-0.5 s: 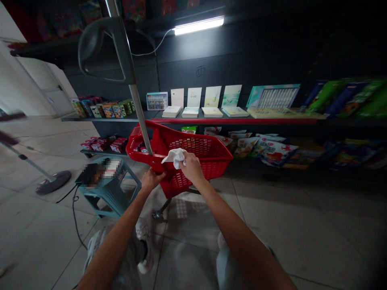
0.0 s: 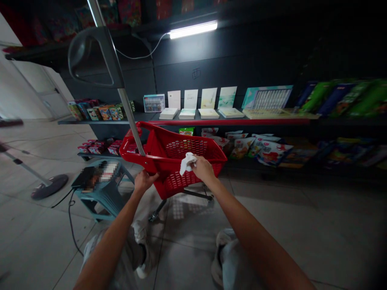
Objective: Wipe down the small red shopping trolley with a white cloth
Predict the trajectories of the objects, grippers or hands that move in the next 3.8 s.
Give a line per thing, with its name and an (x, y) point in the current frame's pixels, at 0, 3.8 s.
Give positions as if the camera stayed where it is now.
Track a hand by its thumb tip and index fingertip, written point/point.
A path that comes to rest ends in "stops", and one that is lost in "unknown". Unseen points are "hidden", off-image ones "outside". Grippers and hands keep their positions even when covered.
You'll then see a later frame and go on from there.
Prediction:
white cloth: (187, 163) (184, 187)
right hand: (192, 164)/(190, 156) (191, 188)/(183, 177)

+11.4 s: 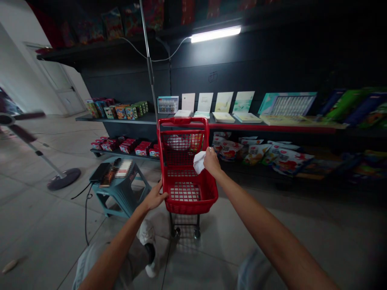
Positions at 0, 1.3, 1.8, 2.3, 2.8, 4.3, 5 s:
small red shopping trolley: (186, 171) (187, 175) (188, 174) (188, 175) (189, 176) (190, 170) (195, 169)
white cloth: (200, 162) (200, 150) (177, 150) (166, 135) (190, 134) (196, 139) (174, 147)
left hand: (166, 195)/(169, 178) (169, 173)/(164, 161) (170, 174)/(169, 170) (169, 177)/(170, 174) (163, 177)/(166, 173) (171, 175)/(174, 171) (173, 177)/(175, 170)
right hand: (207, 157)/(206, 146) (206, 148)/(206, 136) (184, 147)/(180, 142) (169, 135)/(163, 133) (197, 136)/(191, 130) (200, 143)/(200, 137) (178, 153)/(172, 148)

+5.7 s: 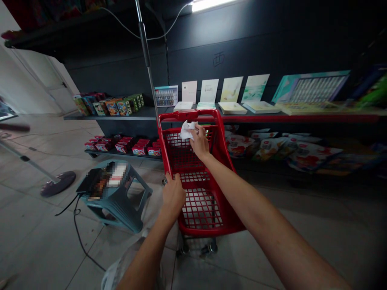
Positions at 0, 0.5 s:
white cloth: (187, 130) (195, 169)
right hand: (193, 140)/(188, 132) (198, 169)/(198, 166)

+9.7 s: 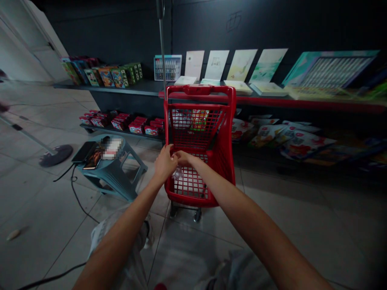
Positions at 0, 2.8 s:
white cloth: (178, 173) (178, 184)
right hand: (168, 156)/(170, 155) (176, 191)/(174, 188)

